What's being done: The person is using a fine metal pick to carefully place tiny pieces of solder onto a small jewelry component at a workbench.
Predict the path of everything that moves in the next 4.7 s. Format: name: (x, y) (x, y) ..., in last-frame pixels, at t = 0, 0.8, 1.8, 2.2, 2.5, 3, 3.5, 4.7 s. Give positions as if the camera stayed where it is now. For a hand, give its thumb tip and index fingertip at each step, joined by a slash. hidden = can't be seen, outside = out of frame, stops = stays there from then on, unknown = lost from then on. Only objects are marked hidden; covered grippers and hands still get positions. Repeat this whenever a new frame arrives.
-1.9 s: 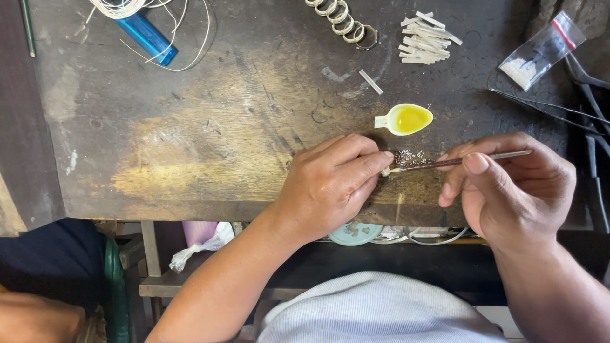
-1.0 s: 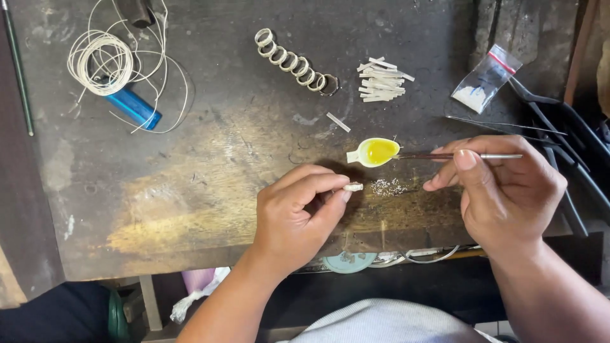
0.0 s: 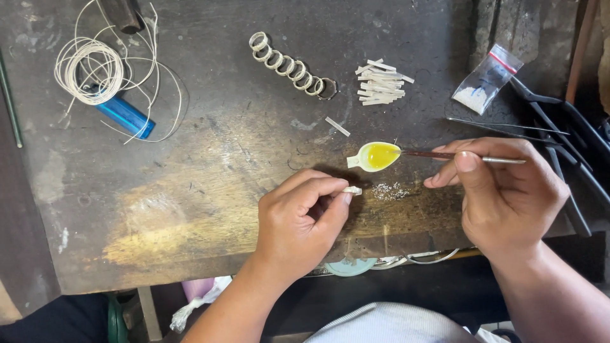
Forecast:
thin brown brush with silver end: (457, 156) (424, 196) (461, 169) (451, 158) (456, 158) (432, 195) (424, 195) (451, 158)
left hand: (344, 190)/(349, 188) (340, 194)/(338, 207) (346, 194)/(345, 205) (348, 194)/(347, 201) (346, 193)/(346, 200) (341, 193)/(339, 206) (340, 193)/(338, 207) (346, 193)/(345, 204)
right hand: (465, 152)/(466, 151) (431, 200)/(429, 192) (464, 167)/(467, 162) (453, 153)/(455, 154) (459, 150)/(460, 154) (443, 195)/(439, 193) (429, 196)/(428, 189) (451, 154)/(456, 155)

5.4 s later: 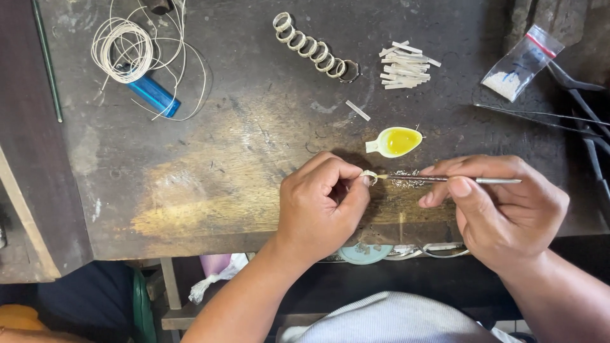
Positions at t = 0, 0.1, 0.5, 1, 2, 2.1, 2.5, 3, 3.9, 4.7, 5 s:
thin brown brush with silver end: (448, 179) (446, 178) (446, 179) (481, 167) (467, 160) (467, 160) (470, 159) (470, 164) (452, 183) stops
small silver ring: (369, 177) (369, 177) (369, 177) (372, 176) (374, 183) (374, 184) (375, 188) (376, 193) (383, 200) stops
left hand: (359, 175)/(357, 185) (360, 175)/(356, 186) (359, 174)/(356, 188) (366, 173)/(369, 169) (366, 178)/(373, 170) (366, 178)/(374, 172) (367, 184)/(376, 176) (370, 189)/(379, 181) (379, 196)/(383, 195) stops
right hand: (457, 182)/(454, 174) (453, 181)/(450, 173) (453, 179)/(452, 174) (487, 161)/(479, 164) (468, 148)/(463, 152) (470, 149)/(463, 153) (470, 145)/(468, 156) (473, 149)/(472, 159) (459, 178)/(454, 180) (462, 172)/(461, 179) (462, 171)/(461, 177)

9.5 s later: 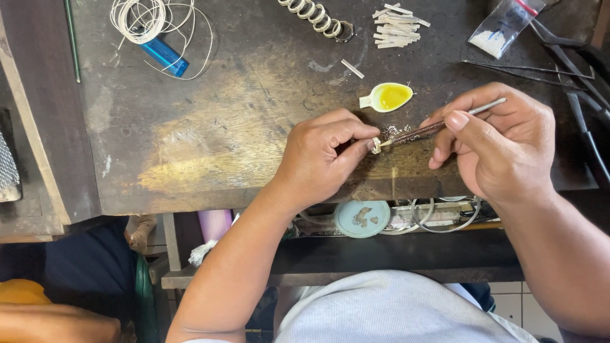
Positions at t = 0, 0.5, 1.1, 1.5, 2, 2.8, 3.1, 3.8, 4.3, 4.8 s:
thin brown brush with silver end: (442, 124) (443, 122) (457, 104) (463, 107) (465, 102) (475, 104) (472, 103) (470, 67) (453, 76) (452, 75)
small silver ring: (376, 146) (374, 145) (371, 143) (368, 144) (372, 145) (362, 139) (364, 138) (357, 122) stops
left hand: (372, 142)/(378, 134) (372, 141)/(379, 133) (368, 141)/(373, 138) (365, 145)/(371, 136) (367, 143)/(374, 141) (358, 137)/(365, 133) (362, 137)/(367, 130) (351, 119)/(356, 108) (358, 120)/(363, 112) (357, 117)/(362, 111)
right hand: (447, 113)/(444, 119) (450, 111)/(444, 116) (469, 84)/(467, 101) (483, 84)/(477, 97) (486, 78)/(481, 98) (491, 83)/(489, 98) (491, 85)/(485, 100) (479, 49)/(467, 60) (464, 61)/(448, 71) (464, 61)/(451, 69)

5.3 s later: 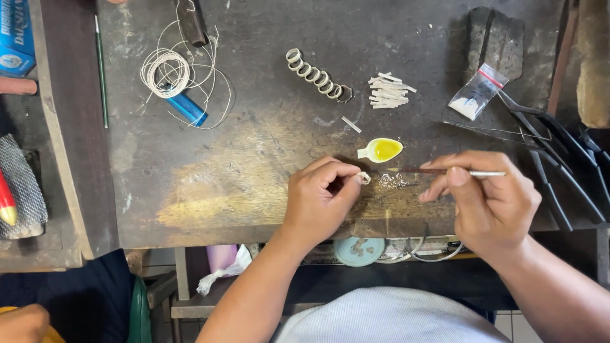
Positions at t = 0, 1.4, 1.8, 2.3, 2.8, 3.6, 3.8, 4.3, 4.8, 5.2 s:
thin brown brush with silver end: (444, 171) (430, 170) (428, 171) (434, 170) (427, 170) stops
left hand: (357, 176)/(361, 176) (362, 176)/(365, 174) (363, 176)/(365, 175) (363, 178)/(366, 175) (367, 180)/(368, 175) stops
right hand: (456, 168)/(445, 166) (436, 162)/(427, 164) (432, 162)/(427, 166) (438, 162)/(430, 166) (439, 164)/(429, 168) stops

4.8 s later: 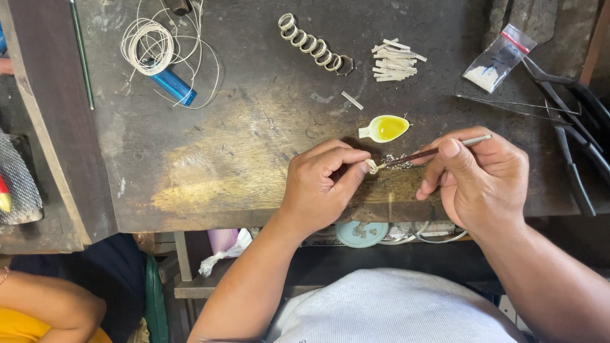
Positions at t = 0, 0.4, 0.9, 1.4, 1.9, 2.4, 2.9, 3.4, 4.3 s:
thin brown brush with silver end: (434, 152) (434, 152) (443, 153) (436, 158) (435, 157) (436, 157) (436, 156) (436, 155) (450, 151)
right hand: (446, 147)/(436, 153) (446, 147)/(436, 153) (459, 147)/(446, 151) (445, 155)/(434, 153) (445, 154)/(435, 152) (444, 155)/(435, 152) (445, 155)/(436, 152) (447, 151)/(436, 151) (460, 145)/(452, 146)

